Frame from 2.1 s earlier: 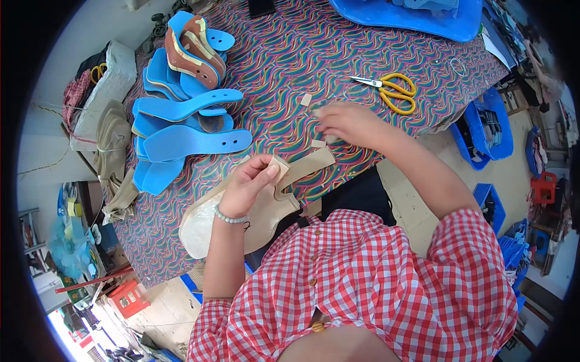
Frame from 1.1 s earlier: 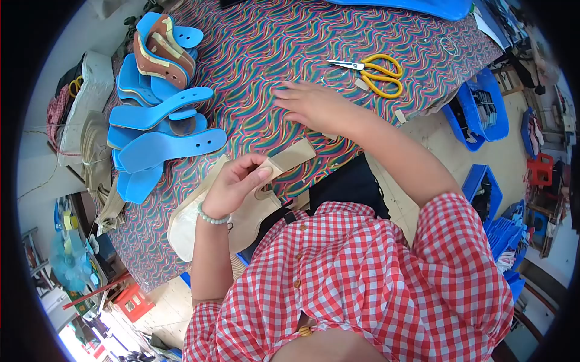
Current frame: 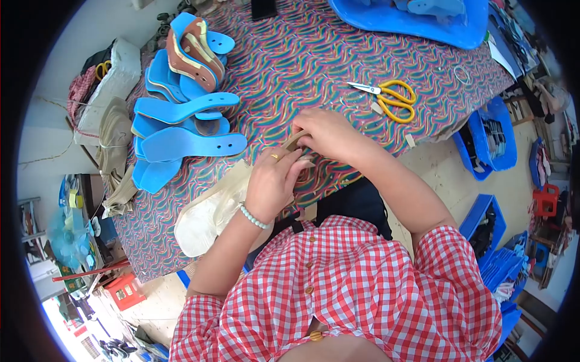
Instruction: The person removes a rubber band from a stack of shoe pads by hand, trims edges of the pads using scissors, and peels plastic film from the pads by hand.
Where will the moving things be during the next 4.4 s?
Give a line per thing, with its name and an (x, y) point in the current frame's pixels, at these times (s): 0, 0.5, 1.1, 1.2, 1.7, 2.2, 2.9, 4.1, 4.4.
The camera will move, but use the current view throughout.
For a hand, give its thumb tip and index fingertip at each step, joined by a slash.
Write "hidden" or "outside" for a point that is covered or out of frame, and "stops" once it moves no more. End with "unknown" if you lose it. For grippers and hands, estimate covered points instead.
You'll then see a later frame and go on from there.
yellow-handled scissors: (387, 96) (387, 96) (387, 96) (387, 96) (385, 97) (369, 141) (333, 160) (321, 157) (322, 159)
left hand: (301, 163)/(300, 150) (294, 150)/(294, 141) (288, 142)/(291, 139) (288, 143)/(291, 140) (282, 141)/(288, 137) (273, 145)/(281, 141) (267, 142)/(279, 134) (270, 138)/(281, 138) (271, 138)/(282, 137)
right hand: (302, 141)/(301, 132) (299, 143)/(297, 130) (304, 135)/(295, 120) (302, 135)/(294, 119) (402, 110)/(399, 89) (351, 151)/(352, 118) (310, 175)/(314, 133) (298, 169)/(305, 131) (313, 163)/(306, 139)

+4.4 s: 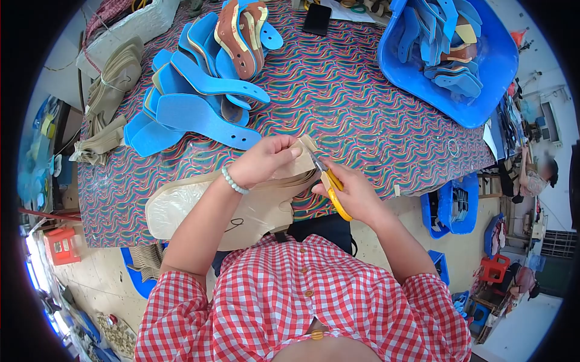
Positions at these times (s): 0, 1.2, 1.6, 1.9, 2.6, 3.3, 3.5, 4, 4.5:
yellow-handled scissors: (330, 184) (335, 183) (376, 155) (381, 155) stops
stack of beige shoe pads marked 9: (261, 206) (262, 209) (265, 207) (261, 217) (246, 208) (199, 235) (137, 202) (115, 198) (115, 199)
small beige offcut scraps: hidden (335, 146) (335, 146) (335, 146) (335, 146) (335, 146) (335, 146) (341, 150) (354, 171)
left hand: (300, 151)/(306, 153) (310, 157)/(314, 162) (298, 157)/(291, 140) (285, 195)/(280, 158) (238, 258)/(238, 249) (171, 240)/(180, 221) (109, 221)/(114, 207) (101, 232)/(104, 227) (143, 214)/(126, 191)
right hand: (325, 185)/(323, 162) (319, 185)/(330, 187) (377, 166)/(388, 144) (360, 178)/(373, 152) (288, 200)/(285, 178) (239, 253)/(234, 226) (190, 216)/(184, 187) (326, 112)/(320, 95) (368, 176)/(367, 158)

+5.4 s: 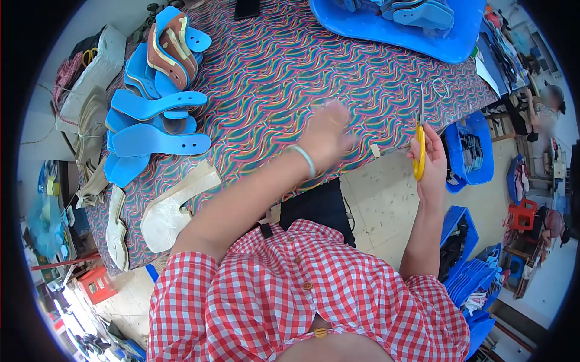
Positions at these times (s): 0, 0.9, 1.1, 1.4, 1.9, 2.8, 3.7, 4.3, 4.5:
yellow-handled scissors: (420, 140) (347, 120) stops
stack of glossy beige shoe pads: (174, 208) (174, 208) (173, 213) (174, 211) (177, 215) (188, 209) (193, 208) stops
left hand: (352, 139)/(347, 111) (139, 230)/(135, 225) (149, 233)/(143, 225) (161, 215)/(150, 197) (155, 233)/(141, 222) (234, 188)/(234, 174) (249, 182)/(248, 171) stops
right hand: (412, 141)/(421, 123) (223, 182)/(220, 168) (206, 184)/(205, 172) (202, 188)/(200, 179) (202, 182)/(192, 169) (252, 181)/(249, 173) (269, 181)/(252, 160) (271, 180)/(257, 164) (270, 180)/(256, 164)

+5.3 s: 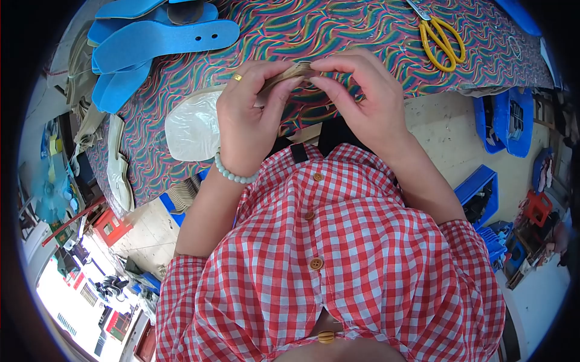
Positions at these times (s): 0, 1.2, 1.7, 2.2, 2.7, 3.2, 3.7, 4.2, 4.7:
stack of glossy beige shoe pads: (201, 121) (186, 126) (222, 126) (222, 128) (225, 131) (234, 124) (201, 116) (200, 120) (199, 122)
left hand: (291, 82)/(286, 68) (279, 89)/(274, 70) (258, 83)/(269, 70) (257, 86)/(273, 71) (274, 90)/(285, 73) (288, 66)/(288, 60) (300, 108)/(304, 94) (299, 102)/(301, 90) (298, 97)/(294, 77)
right hand: (319, 82)/(322, 65) (293, 94)/(302, 76) (287, 83)/(293, 67) (291, 77)/(291, 66) (299, 87)/(298, 77) (319, 86)/(321, 76) (326, 104)/(328, 89) (329, 77)/(327, 63) (322, 90)/(316, 75)

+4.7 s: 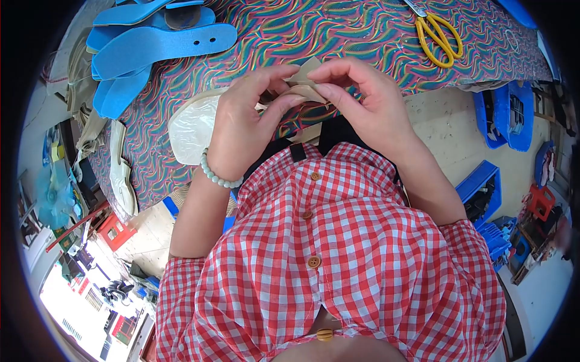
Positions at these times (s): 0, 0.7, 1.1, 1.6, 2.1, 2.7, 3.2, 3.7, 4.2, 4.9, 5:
stack of glossy beige shoe pads: (199, 125) (198, 124) (196, 124) (199, 123) (199, 124) (195, 125) (202, 125) (205, 123) (202, 125) (213, 122) (214, 122)
left hand: (296, 98)/(292, 78) (290, 87)/(291, 71) (283, 91)/(284, 79) (294, 94)/(292, 75) (294, 90)/(293, 75) (284, 89)/(283, 80) (298, 101)/(297, 89) (302, 95)/(301, 84) (293, 88)/(293, 71) (306, 83)/(305, 71) (307, 84)/(306, 71)
right hand: (320, 90)/(313, 75) (313, 94)/(309, 68) (322, 66)/(320, 45) (320, 80)/(315, 75) (315, 92)/(310, 83) (336, 66)/(333, 52) (328, 89)/(335, 80) (326, 92)/(321, 82) (330, 86)/(333, 77) (329, 77)/(321, 49) (329, 80)/(317, 50)

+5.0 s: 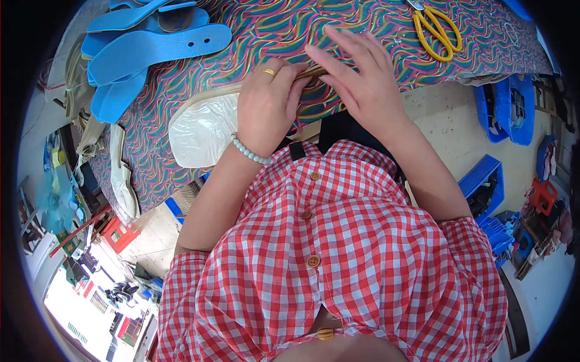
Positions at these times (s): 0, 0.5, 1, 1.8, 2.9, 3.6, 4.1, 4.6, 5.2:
yellow-handled scissors: (431, 24) (431, 24) (431, 24) (431, 24) (431, 24) (431, 24) (431, 24) (432, 20) (408, 76)
stack of glossy beige shoe pads: (210, 123) (213, 122) (214, 122) (218, 122) (186, 146) (168, 174) (183, 209) (248, 122) (274, 110)
left hand: (303, 81)/(302, 69) (305, 82)/(308, 68) (308, 78)/(305, 68) (313, 78)/(313, 66) (218, 136)/(164, 33) (228, 135)/(214, 55) (110, 207)/(119, 126) (265, 107)/(270, 93) (362, 68)/(352, 79)
right hand: (326, 77)/(311, 47) (347, 75)/(330, 47) (343, 77)/(329, 50) (340, 80)/(330, 51) unknown

